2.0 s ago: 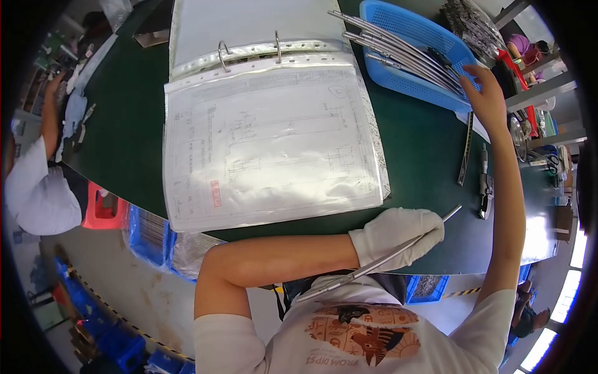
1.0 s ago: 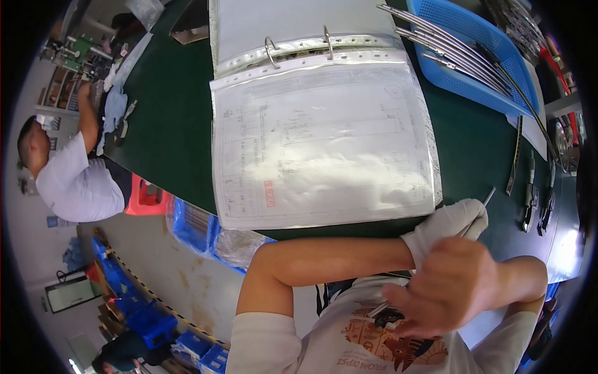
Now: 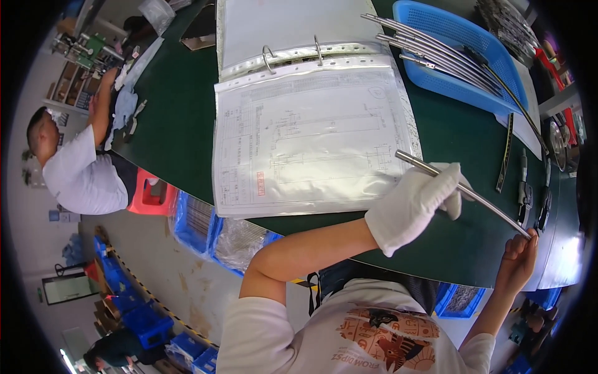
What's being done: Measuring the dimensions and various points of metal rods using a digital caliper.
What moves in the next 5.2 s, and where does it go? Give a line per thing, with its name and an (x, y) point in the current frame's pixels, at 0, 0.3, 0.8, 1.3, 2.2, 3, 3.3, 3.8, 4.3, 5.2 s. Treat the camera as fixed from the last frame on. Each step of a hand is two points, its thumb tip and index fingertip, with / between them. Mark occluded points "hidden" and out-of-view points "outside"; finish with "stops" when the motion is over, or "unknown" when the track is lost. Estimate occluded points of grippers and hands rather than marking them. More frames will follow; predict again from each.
steel rod: (469, 193) (462, 189) (455, 194) (407, 199) (412, 206) (413, 165) (406, 160) (415, 161) (426, 169) (426, 172)
digital caliper: (477, 56) (477, 56) (477, 56) (477, 56) (480, 59) (553, 213) (516, 217) (473, 231) (466, 233) (468, 228)
left hand: (454, 167)/(460, 199) (459, 172)/(463, 159) (431, 161)/(448, 172) (451, 186)/(465, 208) (479, 207)/(486, 218) (487, 165)/(492, 172) (475, 161)/(479, 162) (439, 154)/(445, 161) (436, 155)/(448, 172) (438, 159)/(448, 177)
right hand: (536, 239)/(529, 228) (526, 233)/(515, 237) (512, 236)/(502, 226) (478, 227)/(470, 214) (485, 63)/(496, 73) (544, 213)/(561, 177) (512, 233)/(533, 212) (483, 238)/(512, 225) (477, 240)/(509, 233) (480, 237)/(506, 228)

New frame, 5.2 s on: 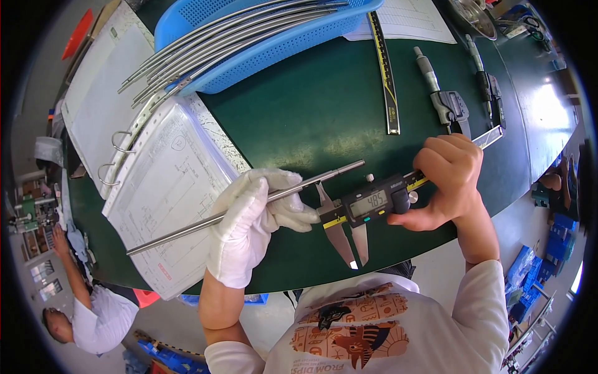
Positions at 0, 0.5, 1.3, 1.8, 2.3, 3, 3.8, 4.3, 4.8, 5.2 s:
steel rod: (247, 206) (247, 206) (256, 203) (242, 206) (246, 195) (276, 210) (267, 200) (265, 201) stops
digital caliper: (374, 202) (375, 200) (372, 203) (374, 201) (408, 195) (384, 226) (374, 255) (371, 253) (377, 247) (374, 245)
left hand: (253, 181)/(292, 180) (256, 177)/(291, 177) (261, 184)/(292, 180) (269, 180)/(298, 175) (297, 160)/(328, 159) (332, 172)/(359, 173) (329, 173)/(357, 178) (334, 190)/(353, 181) (339, 194)/(355, 180) (335, 192)/(352, 178)
right hand: (392, 208)/(432, 174) (392, 207)/(432, 175) (395, 207)/(427, 183) (385, 218)/(428, 180) (404, 213)/(444, 166) (399, 217)/(428, 168) (396, 238)/(419, 171) (398, 239)/(416, 167) (400, 233)/(419, 163) (395, 234)/(413, 164)

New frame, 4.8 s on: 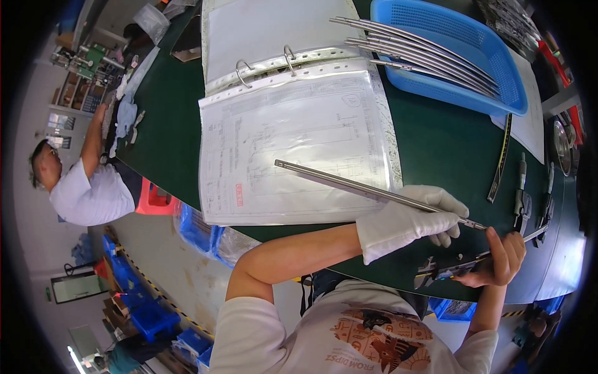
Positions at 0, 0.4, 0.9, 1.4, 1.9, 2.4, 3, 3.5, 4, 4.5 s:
steel rod: (388, 194) (386, 193) (383, 190) (384, 203) (398, 205) (404, 201) (407, 207) stops
digital caliper: (454, 269) (452, 266) (451, 265) (409, 294) (419, 284) (498, 214) (484, 219) (479, 214) stops
left hand: (454, 217)/(460, 215) (453, 214)/(459, 213) (453, 212)/(457, 212) (451, 217)/(455, 210) (443, 215)/(448, 211) (430, 212)/(434, 214) (432, 217)/(430, 220) (427, 219)/(426, 220) stops
right hand: (456, 274)/(495, 228) (453, 273)/(492, 227) (453, 271)/(491, 225) (419, 298)/(444, 235) (431, 286)/(458, 238) (500, 226)/(523, 209) (494, 230)/(517, 222) (492, 230)/(515, 228) (489, 232)/(512, 229) (488, 230)/(510, 220)

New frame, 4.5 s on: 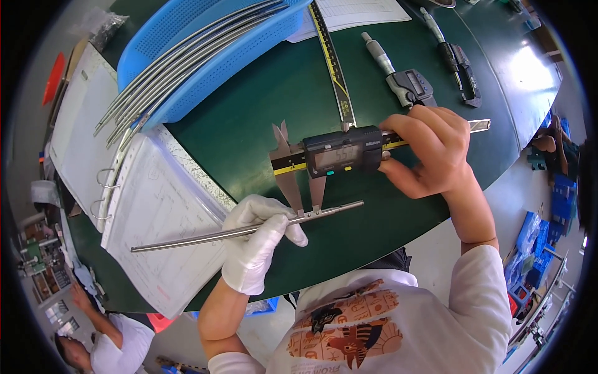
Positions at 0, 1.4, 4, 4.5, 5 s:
right hand: (376, 160)/(395, 127) (377, 164)/(410, 139) (376, 162)/(408, 140) (376, 163)/(407, 139) (380, 160)/(412, 138)

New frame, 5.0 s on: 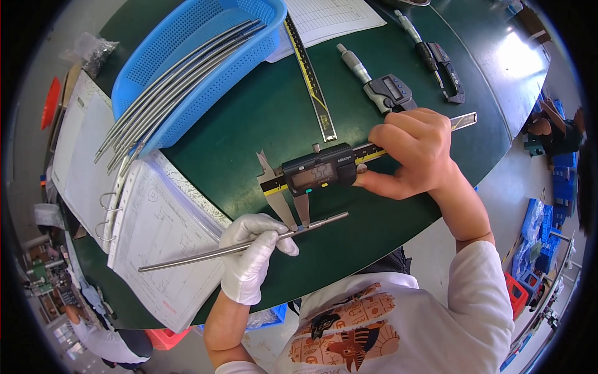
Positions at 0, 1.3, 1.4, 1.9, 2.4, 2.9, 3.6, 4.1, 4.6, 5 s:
steel rod: (245, 245) (249, 219) (249, 222) (234, 244) (144, 216) (145, 80) (156, 53) (166, 60) hidden hidden
digital caliper: (319, 170) (360, 131) (358, 135) (333, 154) (366, 106) (323, 154) (317, 160) (324, 144) (329, 137) (321, 167)
steel rod: hidden hidden hidden hidden hidden hidden hidden (128, 59) (229, 227) (235, 241)
left hand: (270, 236)/(275, 232) (297, 215)/(303, 213) (298, 217)/(303, 215) (267, 225)/(288, 222) (154, 167)/(175, 156) (153, 54)/(159, 48) (166, 68)/(164, 75) (131, 69)/(128, 67) (228, 231)/(219, 233) (235, 245)/(225, 245)
right hand: (355, 172)/(384, 147) (378, 150)/(393, 118) (376, 153)/(391, 120) (359, 165)/(377, 134) (385, 130)/(401, 100) (361, 164)/(386, 139) (365, 163)/(383, 134) (363, 153)/(384, 123) (364, 141)/(382, 108) (348, 168)/(363, 138)

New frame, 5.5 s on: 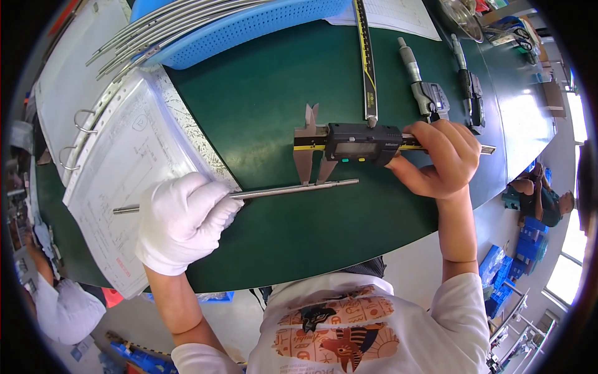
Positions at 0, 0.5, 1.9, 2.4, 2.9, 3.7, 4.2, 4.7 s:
digital caliper: (361, 145) (352, 149) (440, 114) (463, 103) (445, 135) (390, 168) (379, 182) (381, 179)
steel rod: (237, 195) (238, 200) (249, 176) (239, 180) (250, 172) (223, 210) (247, 221) (257, 221)
left hand: (235, 200)/(225, 198) (229, 205)/(224, 198) (285, 184)/(271, 183) (305, 217)/(290, 208) (315, 179)/(354, 164) (289, 177)/(336, 174) (317, 194)/(344, 165) (317, 186)/(342, 165)
right hand: (388, 152)/(418, 133) (385, 154)/(419, 140) (436, 131)/(442, 128) (447, 123)/(449, 109) (429, 159)/(437, 150) (397, 159)/(392, 144) (390, 153)/(390, 140) (384, 150)/(387, 138)

